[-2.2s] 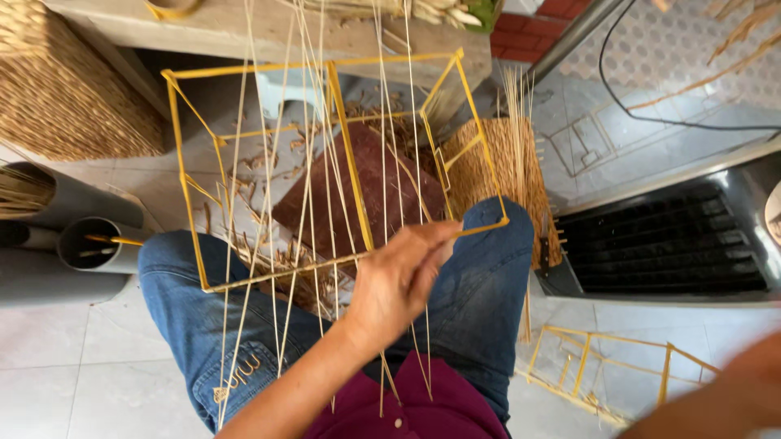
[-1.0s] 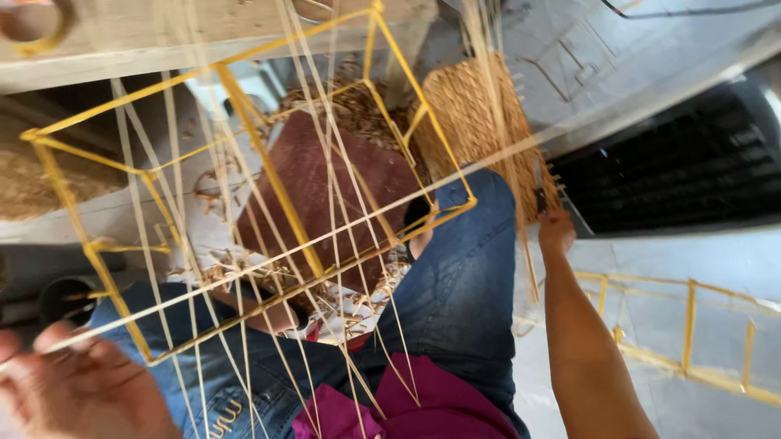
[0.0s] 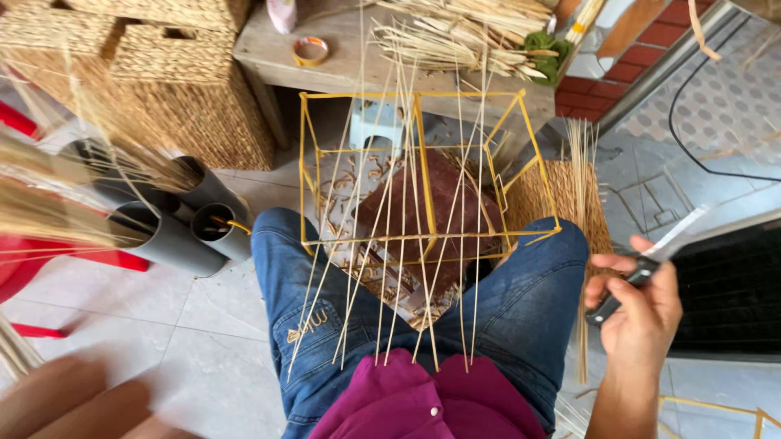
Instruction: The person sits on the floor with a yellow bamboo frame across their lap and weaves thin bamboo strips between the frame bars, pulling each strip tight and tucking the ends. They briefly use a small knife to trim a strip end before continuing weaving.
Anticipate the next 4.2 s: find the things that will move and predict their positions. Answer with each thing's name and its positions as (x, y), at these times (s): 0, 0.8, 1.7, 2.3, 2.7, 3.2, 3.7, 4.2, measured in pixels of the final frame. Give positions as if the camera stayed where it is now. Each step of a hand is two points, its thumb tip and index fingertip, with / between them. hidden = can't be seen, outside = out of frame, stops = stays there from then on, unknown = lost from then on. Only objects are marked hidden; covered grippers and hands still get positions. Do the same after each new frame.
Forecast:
black-handled knife: (647, 265) (490, 334) (490, 328) (490, 326) (488, 324) (490, 316) (484, 309) (484, 306)
long thin bamboo strip: (277, 153) (322, 276) (330, 275) (328, 280) (329, 295) (333, 301) (335, 313) (346, 315)
left hand: (227, 385)/(191, 328) (467, 310)/(475, 284) (460, 301)/(478, 272) (454, 299)/(479, 276) (469, 303)/(481, 279) (466, 298)/(476, 278) (463, 291)/(472, 278) (461, 290)/(471, 274)
right hand: (627, 280)/(633, 251) (516, 343)/(494, 280) (510, 340)/(496, 283) (512, 330)/(491, 279) (513, 329)/(494, 275) (515, 317)/(488, 268) (509, 312)/(485, 264) (506, 308)/(485, 267)

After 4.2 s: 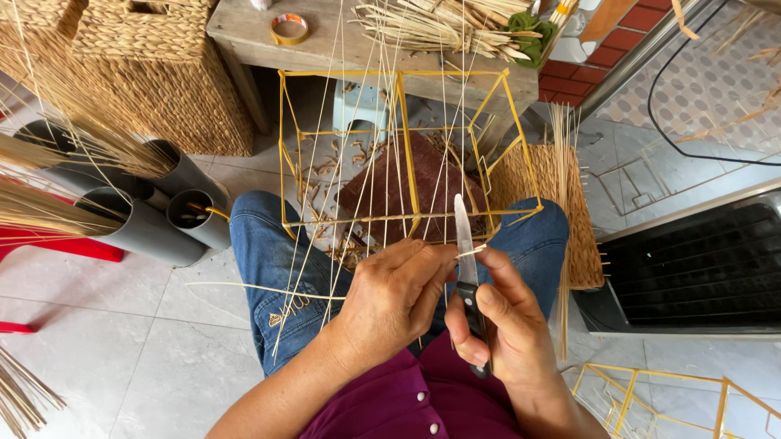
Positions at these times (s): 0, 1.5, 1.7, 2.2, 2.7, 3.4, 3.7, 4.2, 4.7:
black-handled knife: (469, 285) (462, 284) (460, 283) (461, 256) (463, 247) (488, 244) (518, 226) (611, 222) hidden
long thin bamboo strip: (330, 298) (314, 326) (343, 300) (410, 240) (326, 210) (440, 248) (475, 250) (440, 253) (419, 198)
left hand: (446, 270)/(456, 254) (464, 257)/(460, 235) (463, 245)/(453, 234) (441, 207)/(432, 198) outside (548, 98)/(536, 100) (491, 184)/(487, 180) (390, 289)/(401, 292) (415, 206)/(425, 207)
right hand: (491, 288)/(470, 248) (482, 280)/(456, 253) (477, 277)/(452, 243) (479, 254)/(459, 221) (481, 239)/(468, 219) (479, 258)/(462, 235) (500, 231)/(493, 229) (606, 213)/(600, 211) (590, 238)/(586, 244)

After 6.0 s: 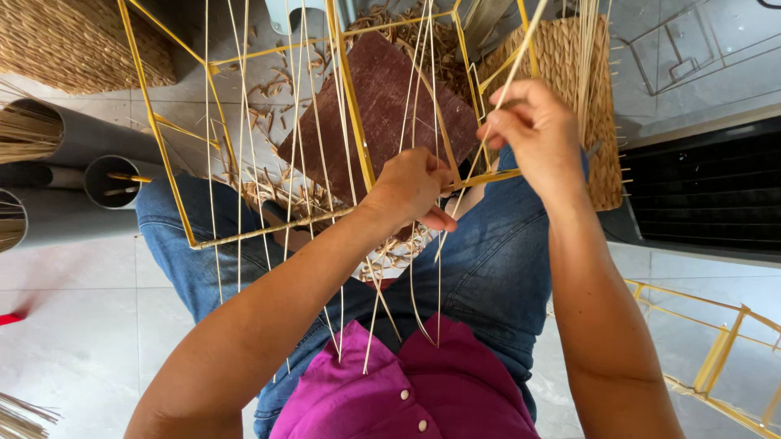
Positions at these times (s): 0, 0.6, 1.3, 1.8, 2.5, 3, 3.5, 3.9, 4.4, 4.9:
yellow box frame: (348, 91) (350, 96) (347, 101) (347, 101) (343, 101) (345, 101) (347, 104) (347, 104) (346, 105) (341, 106)
long thin bamboo strip: (494, 116) (461, 143) (459, 152) (457, 153) (457, 141) (440, 132) (445, 135) stops
flat tan binding strip: (442, 128) (442, 128) (442, 128) (442, 128) (479, 185) (518, 202) (475, 119) (496, 194) (469, 133) (492, 191)
left hand: (448, 174)/(446, 177) (455, 182)/(448, 181) (452, 181)/(444, 172) (449, 179)/(438, 172) (455, 170)/(457, 179) (462, 185)/(449, 174) (464, 173)/(448, 171) (442, 179)/(435, 154) (468, 198)/(466, 185) (441, 176)/(429, 137)
right hand: (496, 112)/(497, 97) (493, 157)/(490, 151) (463, 236)/(454, 242) (460, 252)/(449, 258) (462, 190)/(454, 185) (503, 178)/(483, 186) (471, 195)/(470, 165) (505, 203)/(496, 213) (512, 183)/(493, 184) (491, 204)/(484, 213)

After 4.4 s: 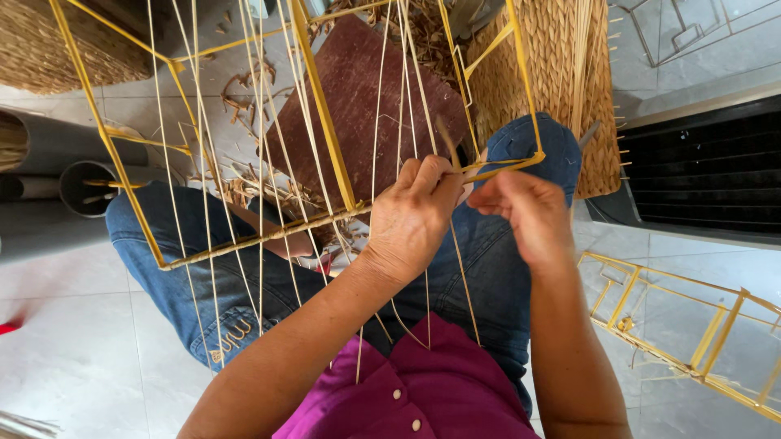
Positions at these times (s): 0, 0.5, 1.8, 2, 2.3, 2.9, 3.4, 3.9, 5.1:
yellow box frame: (323, 100) (320, 100) (307, 109) (307, 105) stops
long thin bamboo strip: (432, 134) (429, 134) (406, 99) (407, 98) (408, 96) (415, 97) (416, 98) (431, 95) (437, 101)
split bamboo strip pair: hidden hidden hidden hidden hidden (571, 158) (617, 170) outside (755, 174)
flat tan binding strip: (448, 144) (479, 194) (470, 107) stops
left hand: (458, 194)/(456, 182) (429, 172)/(415, 130) (436, 184)/(431, 191) (436, 185)/(431, 192) (435, 187)/(430, 193) (439, 183)/(434, 191) (438, 180)/(433, 190) (449, 172)/(444, 180) (450, 171)/(446, 179)
right hand: (505, 174)/(485, 176) (483, 197)/(476, 206) (555, 171)/(567, 180) (574, 187)/(587, 188) (553, 160)/(561, 162) (566, 163)/(565, 165) (629, 155)/(619, 146) outside (680, 183)/(707, 179)

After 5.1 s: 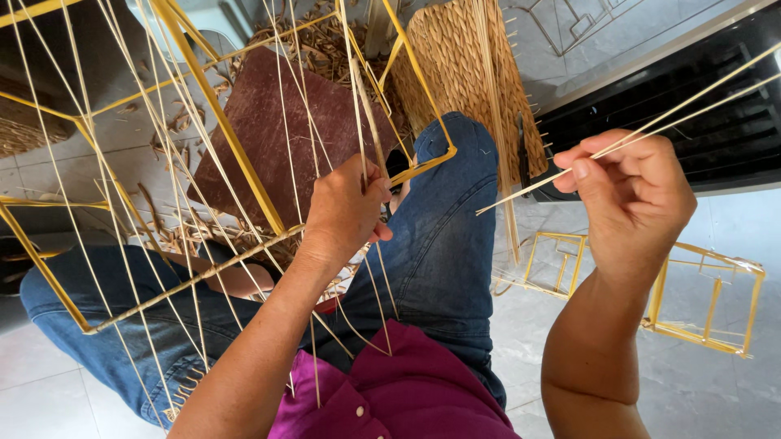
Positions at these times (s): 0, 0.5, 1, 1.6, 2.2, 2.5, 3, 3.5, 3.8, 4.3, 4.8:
yellow box frame: (226, 137) (231, 131) (235, 134) (244, 143) (244, 142) (245, 143) (240, 142) stops
long thin bamboo strip: (358, 116) (360, 113) (360, 119) (364, 127) (370, 131) (368, 130) (366, 127) (362, 129) (366, 126) (365, 121) (375, 125)
split bamboo strip pair: (635, 137) (655, 134) (391, 140) (395, 162) (394, 162) (392, 161) (390, 159) (381, 162) stops
flat tan binding strip: (371, 119) (371, 119) (371, 119) (371, 119) (371, 119) (371, 119) (392, 160) (410, 194) (400, 173) (415, 170) (427, 168)
left hand: (384, 180)/(382, 188) (388, 178)/(383, 187) (387, 176)/(381, 177) (388, 173)/(379, 168) (386, 175)/(399, 168) (388, 179)/(401, 180) (390, 172)/(399, 181) (389, 175)/(390, 178) (400, 177)/(383, 178) (398, 173)/(382, 178) (405, 175)/(385, 168)
right hand: (580, 155)/(599, 148) (663, 111)/(676, 109) (391, 146)/(386, 140) (406, 228)/(405, 236) (416, 253)/(416, 259) (423, 209)/(411, 198) (381, 191)/(373, 186) (434, 193)/(431, 209) (444, 154)/(421, 171) (407, 188)/(399, 173) (453, 163)/(431, 182)

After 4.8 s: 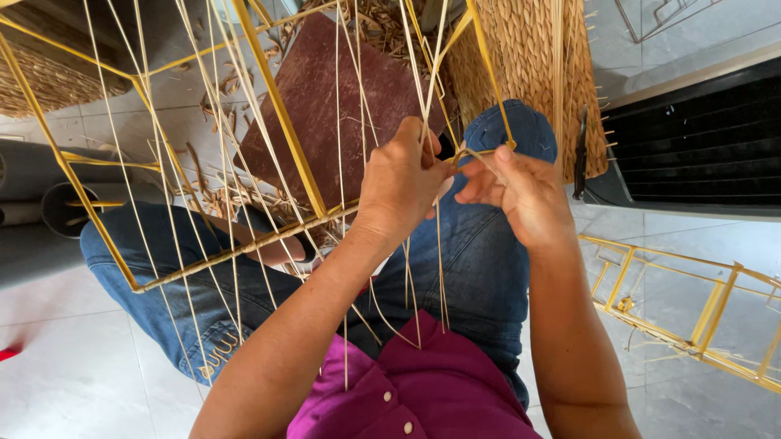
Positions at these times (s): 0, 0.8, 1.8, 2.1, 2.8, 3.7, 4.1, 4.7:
yellow box frame: (287, 113) (285, 116) (273, 109) (272, 113) stops
long thin bamboo strip: (427, 107) (413, 109) (382, 101) stops
split bamboo strip pair: (430, 146) (434, 148) (435, 121) (434, 118) (424, 127) stops
flat tan binding strip: (482, 161) (465, 179) (454, 134) (463, 129) (449, 125) stops
left hand: (453, 164)/(432, 154) (422, 150)/(408, 133) (433, 163)/(438, 157) (451, 166)/(449, 173) (446, 168)/(440, 175) stops
right hand: (505, 155)/(477, 172) (473, 185)/(466, 185) (474, 133)/(456, 145) (489, 137)/(461, 144) (562, 156)/(564, 161) (566, 162)/(566, 161) (568, 164)/(565, 163) (566, 153)/(566, 157)

